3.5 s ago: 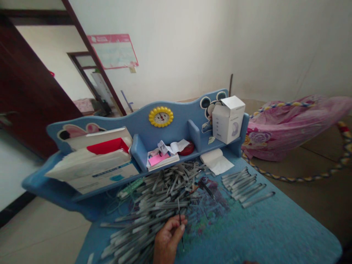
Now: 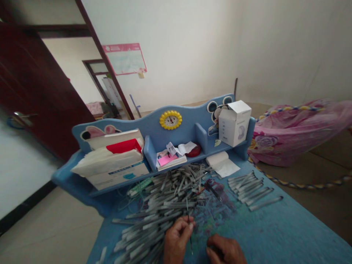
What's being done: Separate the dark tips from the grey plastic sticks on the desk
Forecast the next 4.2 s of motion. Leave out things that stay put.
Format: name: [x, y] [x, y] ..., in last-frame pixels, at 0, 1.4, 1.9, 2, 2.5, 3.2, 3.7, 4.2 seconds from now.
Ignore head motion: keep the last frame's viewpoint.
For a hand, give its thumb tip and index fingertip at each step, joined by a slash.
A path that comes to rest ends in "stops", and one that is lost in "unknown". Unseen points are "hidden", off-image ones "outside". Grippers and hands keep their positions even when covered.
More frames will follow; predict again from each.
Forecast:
thin dark pen refill stick: [189, 224] [191, 225] [191, 226] [192, 226] [206, 235] [218, 249] stops
left hand: [193, 225]/[191, 235] [194, 224]/[192, 235] [194, 226]/[193, 236] [194, 226]/[193, 236] [208, 242]/[211, 249] [210, 235]/[213, 235] [190, 185]/[191, 185] [189, 185]/[190, 185]
right hand: [211, 251]/[209, 253] [211, 252]/[210, 254] [211, 252]/[210, 254] [210, 252]/[210, 255] [215, 239]/[211, 235] [222, 233]/[221, 239] [225, 230]/[224, 237] [224, 230]/[223, 236]

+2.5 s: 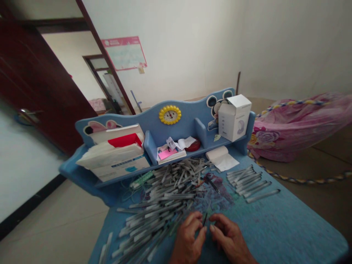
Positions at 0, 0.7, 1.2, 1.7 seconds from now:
thin dark pen refill stick: [203, 223] [213, 235] stops
left hand: [204, 229]/[206, 235] [206, 223]/[209, 223] [189, 178]/[189, 178] [188, 178]/[189, 179]
right hand: [210, 227]/[208, 224] [217, 221]/[216, 227] [220, 219]/[219, 225] [220, 219]/[219, 224]

